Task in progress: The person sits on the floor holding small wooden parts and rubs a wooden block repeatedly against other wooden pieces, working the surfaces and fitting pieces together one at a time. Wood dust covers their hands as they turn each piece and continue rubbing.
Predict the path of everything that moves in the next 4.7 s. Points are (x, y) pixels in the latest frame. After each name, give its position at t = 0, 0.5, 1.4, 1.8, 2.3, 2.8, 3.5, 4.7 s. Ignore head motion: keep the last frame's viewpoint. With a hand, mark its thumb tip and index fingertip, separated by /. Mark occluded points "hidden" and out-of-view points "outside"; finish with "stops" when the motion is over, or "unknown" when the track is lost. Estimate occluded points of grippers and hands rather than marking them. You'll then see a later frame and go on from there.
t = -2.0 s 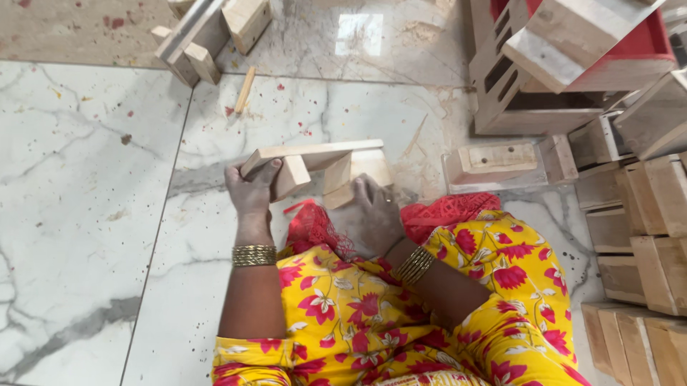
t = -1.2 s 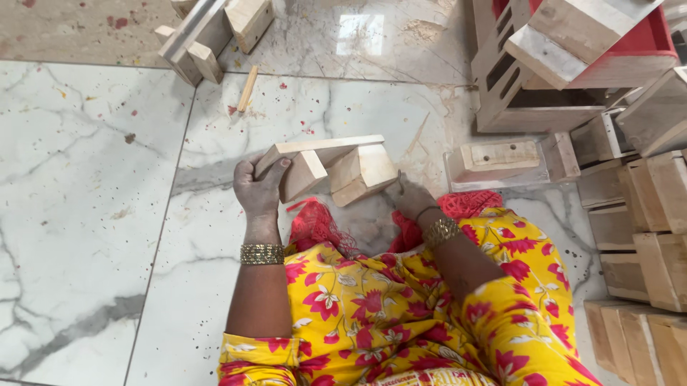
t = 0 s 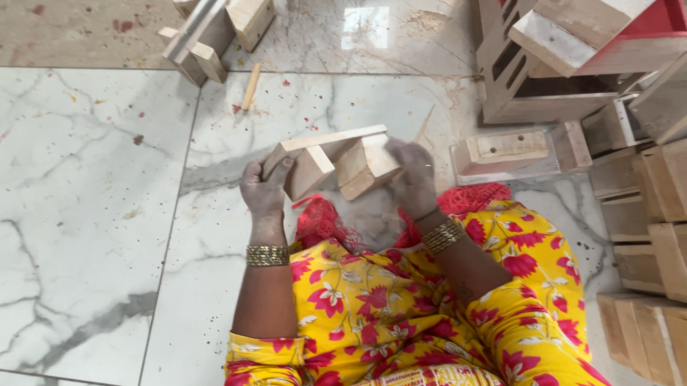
small dark sandpaper piece: (394, 147) (382, 158) (370, 162) (369, 165) (379, 161) (392, 162) (361, 169) (363, 168)
left hand: (290, 156)/(276, 151) (286, 156)/(273, 154) (281, 160)/(265, 160) (282, 163)/(267, 165) (280, 161)/(264, 162) (278, 161)/(262, 157) (273, 164)/(256, 161) (274, 163)/(256, 158)
right hand: (392, 172)/(389, 148) (392, 173)/(391, 144) (390, 174)/(377, 154) (386, 180)/(372, 156) (393, 178)/(379, 156) (390, 184)/(385, 163) (386, 186)/(368, 162) (375, 181)/(368, 166)

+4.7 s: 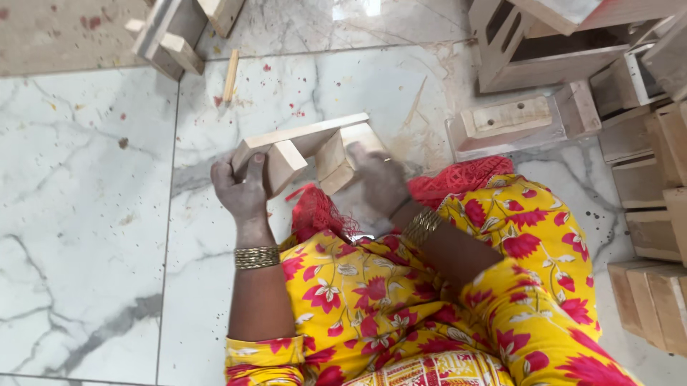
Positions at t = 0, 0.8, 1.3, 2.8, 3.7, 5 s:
wooden board with two attached blocks: (307, 148) (305, 148) (301, 150) (304, 150) (324, 125) (350, 119)
small dark sandpaper piece: (355, 150) (363, 148) (348, 154) (372, 137) (359, 154) hidden
left hand: (259, 155)/(240, 151) (259, 155)/(238, 150) (257, 156)/(236, 151) (259, 155)/(238, 151) (308, 143)/(293, 118) (340, 151)/(327, 107)
right hand: (369, 163)/(360, 148) (379, 165)/(362, 144) (375, 167)/(355, 146) (381, 154)/(365, 135) (370, 181)/(353, 156) (341, 160)/(329, 144)

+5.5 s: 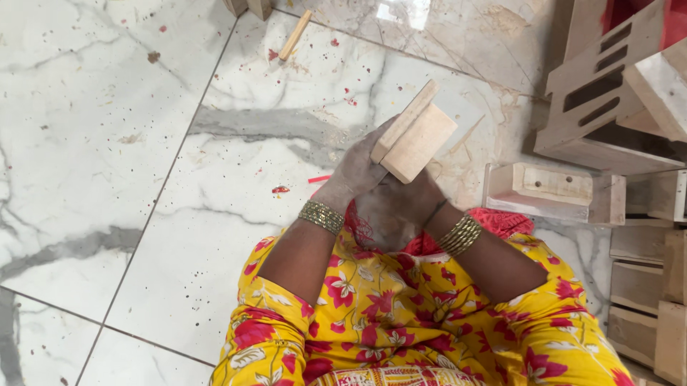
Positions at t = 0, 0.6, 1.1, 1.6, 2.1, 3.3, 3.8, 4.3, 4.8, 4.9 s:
wooden board with two attached blocks: (413, 136) (417, 153) (417, 150) (423, 146) (428, 144) (421, 145) (420, 147) (417, 150) (408, 142) (404, 144)
small dark sandpaper piece: hidden hidden hidden hidden hidden hidden hidden (425, 184) (433, 170) (439, 161)
left hand: (392, 161)/(397, 117) (390, 144)/(405, 133) (395, 168)/(402, 131) (401, 163)/(410, 126) (405, 152)/(415, 125) (395, 151)/(405, 136) (387, 138)/(403, 133) (390, 154)/(400, 130) (382, 161)/(383, 130) (383, 161)/(383, 131)
right hand: (386, 170)/(383, 153) (429, 175)/(421, 167) (392, 181)/(391, 162) (407, 173)/(404, 153) (408, 180)/(401, 167) (383, 203)/(381, 189) (386, 193)/(393, 181) (420, 214)/(412, 186) (427, 209)/(417, 182) (429, 203)/(422, 175)

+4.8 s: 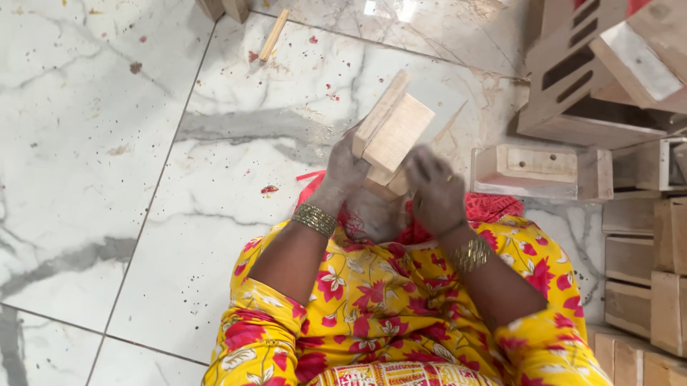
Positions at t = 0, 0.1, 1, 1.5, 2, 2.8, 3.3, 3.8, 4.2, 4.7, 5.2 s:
wooden board with two attached blocks: (393, 132) (389, 134) (382, 130) (380, 131) (378, 129) (378, 129) (378, 130) (376, 127) (382, 127) (385, 125) (387, 133)
small dark sandpaper piece: (420, 158) (426, 149) (408, 165) (397, 184) (397, 181) (391, 188) (408, 167) (406, 164) (401, 158) hidden hidden
left hand: (370, 153)/(367, 122) (370, 153)/(367, 123) (368, 149)/(363, 131) (366, 150)/(360, 133) (368, 150)/(360, 134) (365, 147)/(359, 131) (364, 148)/(359, 133) (364, 147)/(358, 130) (362, 148)/(359, 132) (368, 142)/(364, 128) (375, 159)/(364, 101)
right hand: (417, 197)/(405, 170) (419, 191)/(409, 163) (409, 193)/(404, 164) (398, 192)/(398, 171) (405, 199)/(399, 172) (391, 203)/(389, 176) (399, 201)/(400, 168) (385, 195)/(385, 178) (368, 200)/(369, 185) (363, 170)/(370, 161) (361, 206)/(360, 207)

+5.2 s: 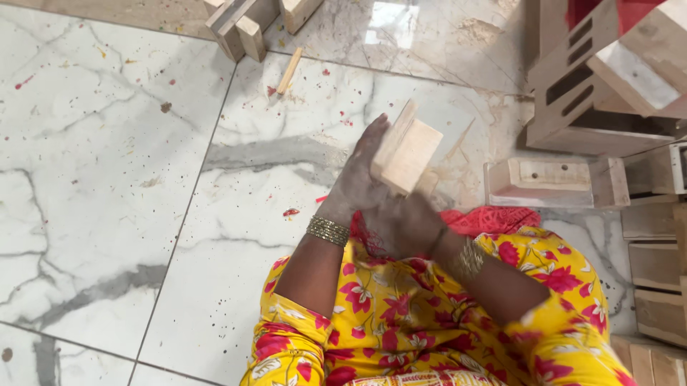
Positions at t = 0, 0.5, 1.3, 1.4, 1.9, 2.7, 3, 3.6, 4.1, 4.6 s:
wooden board with two attached blocks: (406, 153) (406, 163) (403, 185) (393, 171) (381, 157) (382, 160) (377, 160) (386, 164) (395, 180) (398, 193)
small dark sandpaper piece: hidden hidden (431, 157) (421, 139) (435, 144) (365, 169) (440, 148) (435, 155) (411, 158) (404, 194)
left hand: (395, 178)/(383, 125) (398, 204)/(380, 125) (389, 179)/(384, 146) (380, 170)/(377, 143) (323, 142)/(349, 134) (315, 150)/(345, 142) (320, 149)/(342, 140) (343, 133)/(352, 116) (354, 143)/(369, 128) (379, 174)/(380, 165)
right hand: (384, 223)/(383, 225) (412, 248)/(386, 241) (412, 189)/(425, 135) (409, 171)/(428, 129) (408, 189)/(419, 168) (391, 194)/(387, 157) (412, 177)/(420, 148) (418, 177)/(424, 148) (427, 187)/(421, 152) (413, 228)/(418, 184)

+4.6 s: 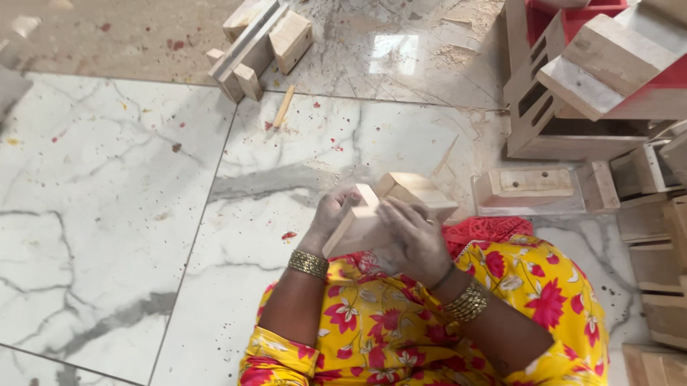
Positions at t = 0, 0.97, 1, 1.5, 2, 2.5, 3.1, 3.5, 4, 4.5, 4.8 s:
wooden board with two attached blocks: (381, 211) (391, 218) (392, 217) (381, 206) (383, 199) (379, 196) (383, 192) (384, 198) (386, 200) (395, 194) (396, 187)
small dark sandpaper piece: (385, 211) (391, 234) (391, 231) (408, 194) (389, 206) (391, 201) (366, 213) (429, 185) (400, 203) (429, 212) hidden
left hand: (362, 194)/(365, 186) (362, 206)/(363, 212) (361, 206)/(362, 213) (352, 195)/(349, 203) (344, 195)/(354, 211) (345, 197)/(350, 200) (352, 195)/(356, 196) (355, 196)/(359, 198) (355, 200)/(360, 204) (393, 189)/(380, 185) (395, 191)/(389, 172)
right hand: (398, 244)/(397, 201) (413, 251)/(411, 220) (413, 250)/(412, 218) (421, 215)/(409, 190) (410, 220)/(397, 195) (406, 221)/(395, 192) (384, 224)/(375, 206) (420, 206)/(407, 190) (407, 205)/(395, 190) (439, 224)/(427, 208) (423, 201)/(398, 193)

